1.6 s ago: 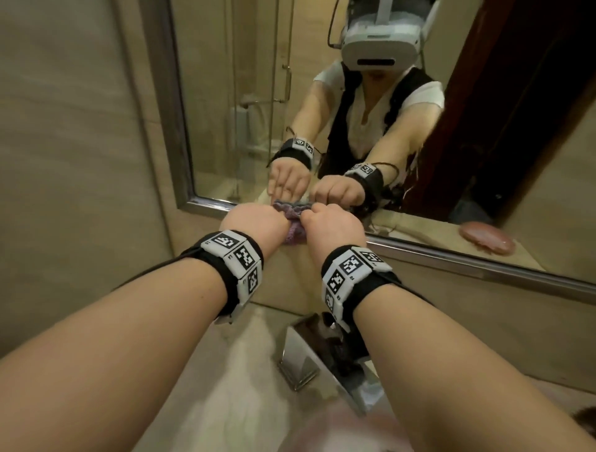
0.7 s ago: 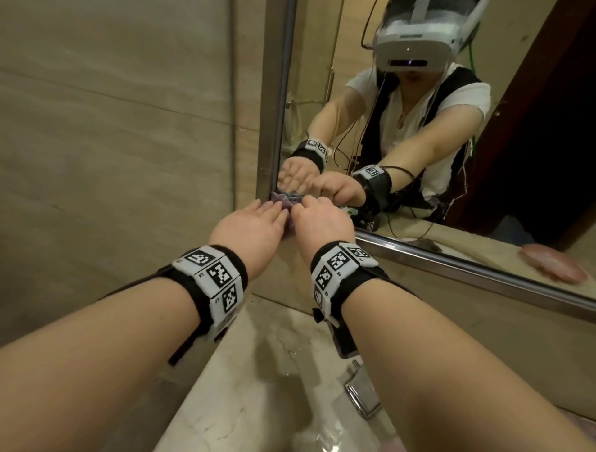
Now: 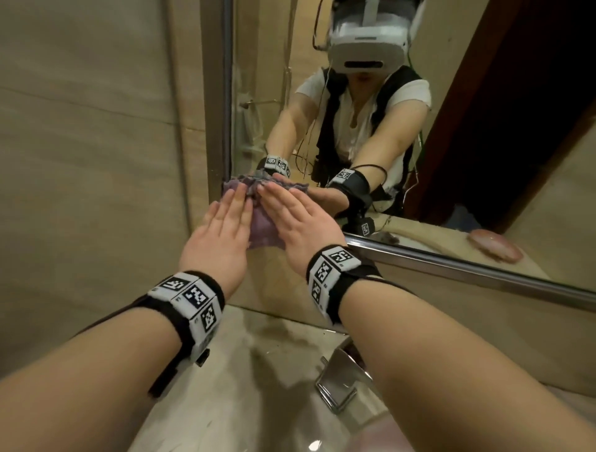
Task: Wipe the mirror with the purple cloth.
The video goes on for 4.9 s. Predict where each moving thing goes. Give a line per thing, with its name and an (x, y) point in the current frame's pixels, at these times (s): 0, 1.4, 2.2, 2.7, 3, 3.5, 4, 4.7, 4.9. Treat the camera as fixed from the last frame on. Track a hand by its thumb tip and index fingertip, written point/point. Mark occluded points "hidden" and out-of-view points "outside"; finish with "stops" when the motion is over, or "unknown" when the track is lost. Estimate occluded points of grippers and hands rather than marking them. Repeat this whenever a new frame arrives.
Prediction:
purple cloth: (264, 216) (396, 208) (590, 224) (534, 199) (468, 180) (301, 134) (263, 128) (377, 117) (434, 120)
left hand: (248, 232)/(245, 189) (369, 225)/(396, 184) (567, 240)/outside (493, 218)/(550, 174) (435, 197)/(479, 155) (277, 157)/(293, 106) (253, 151)/(254, 97) (355, 142)/(383, 86) (404, 143)/(446, 92)
right hand: (276, 228)/(257, 184) (420, 230)/(404, 189) (577, 256)/outside (528, 236)/(546, 182) (473, 217)/(480, 163) (317, 168)/(310, 107) (280, 157)/(264, 96) (390, 159)/(387, 99) (442, 165)/(437, 108)

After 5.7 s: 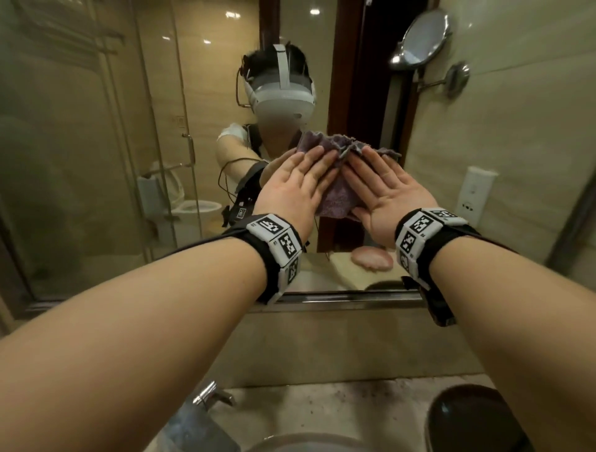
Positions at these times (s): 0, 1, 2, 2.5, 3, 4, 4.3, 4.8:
purple cloth: (342, 177) (246, 158) outside outside (73, 130) (289, 84) (317, 63) (237, 38)
left hand: (316, 198)/(338, 156) (224, 183)/(238, 137) (2, 169)/outside outside (62, 154)/(48, 97) (267, 118)/(285, 56) (302, 97)/(314, 36) (226, 84)/(228, 10)
right hand: (351, 205)/(346, 160) (270, 200)/(253, 148) (27, 179)/outside (16, 165)/outside (107, 157)/(80, 106) (291, 129)/(298, 60) (314, 111)/(326, 37) (243, 94)/(243, 11)

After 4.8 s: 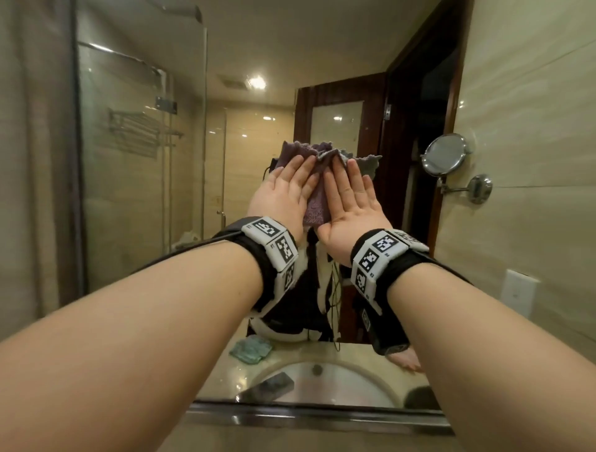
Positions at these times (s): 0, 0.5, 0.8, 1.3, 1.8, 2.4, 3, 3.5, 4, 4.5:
purple cloth: (319, 183) (204, 158) (133, 147) (114, 144) (205, 128) (337, 142) (407, 137) (383, 113) (241, 92) (111, 95)
left hand: (307, 214)/(315, 164) (195, 185)/(196, 136) (130, 167)/(122, 125) (110, 162)/(102, 119) (198, 155)/(198, 105) (335, 176)/(336, 118) (402, 169)/(405, 117) (374, 150)/(381, 89) (238, 131)/(233, 70) (109, 119)/(100, 69)
right hand: (318, 221)/(326, 165) (209, 187)/(203, 136) (140, 176)/(127, 123) (122, 167)/(105, 116) (212, 155)/(203, 101) (329, 178)/(341, 122) (399, 175)/(414, 119) (372, 151)/(389, 94) (236, 131)/(247, 71) (109, 127)/(109, 67)

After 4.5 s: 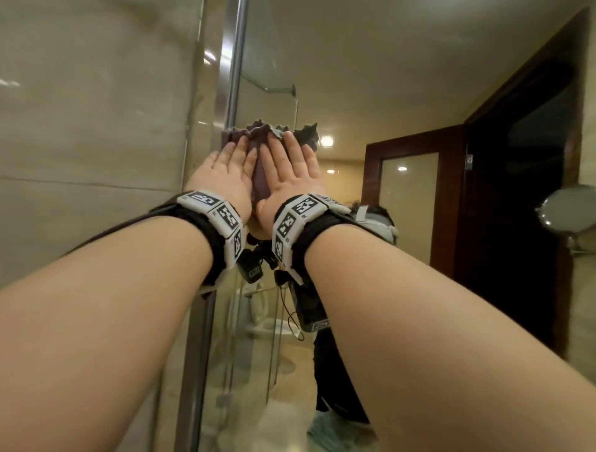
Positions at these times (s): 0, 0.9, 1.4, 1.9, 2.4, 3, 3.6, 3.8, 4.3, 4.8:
purple cloth: (259, 165) (307, 183) (346, 178) (466, 176) outside outside outside outside outside (569, 216)
left hand: (254, 186)/(252, 143) (293, 205)/(300, 157) (331, 203)/(340, 154) (460, 217)/(463, 150) outside outside outside outside outside (558, 252)/(547, 189)
right hand: (254, 194)/(261, 141) (314, 206)/(310, 154) (355, 205)/(350, 154) (469, 209)/(466, 150) outside outside outside outside outside (579, 245)/(587, 185)

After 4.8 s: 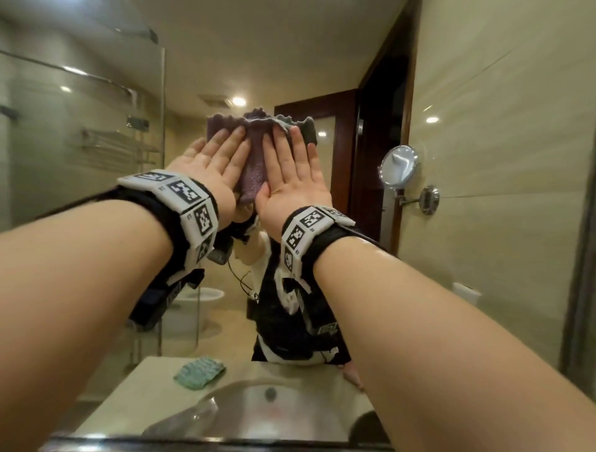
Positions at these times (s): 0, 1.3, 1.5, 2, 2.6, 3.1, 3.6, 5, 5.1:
purple cloth: (256, 158) (473, 197) (526, 206) (555, 214) (437, 228) (285, 244) (256, 256) (547, 274) (532, 280)
left hand: (246, 188)/(244, 135) (472, 231)/(466, 180) (530, 239)/(519, 191) (557, 245)/(553, 195) (423, 257)/(430, 209) (272, 272)/(275, 224) (249, 283)/(247, 238) (538, 304)/(544, 253) (515, 307)/(530, 260)
right hand: (263, 182)/(267, 131) (473, 225)/(486, 177) (523, 235)/(535, 189) (550, 241)/(566, 196) (438, 253)/(449, 203) (293, 267)/(293, 216) (272, 282)/(264, 234) (540, 300)/(562, 258) (523, 307)/(549, 266)

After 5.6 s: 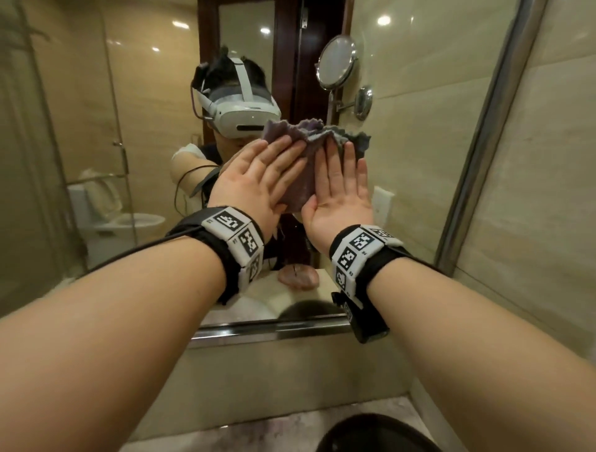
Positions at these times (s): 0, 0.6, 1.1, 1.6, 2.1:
purple cloth: (309, 166) (164, 200) (175, 211) (323, 212) (423, 217)
left hand: (293, 198)/(305, 146) (150, 230)/(149, 178) (165, 242)/(159, 192) (311, 248)/(317, 196) (407, 253)/(423, 205)
right hand: (309, 196)/(325, 144) (160, 230)/(170, 173) (184, 237)/(185, 184) (320, 236)/(331, 190) (413, 240)/(430, 201)

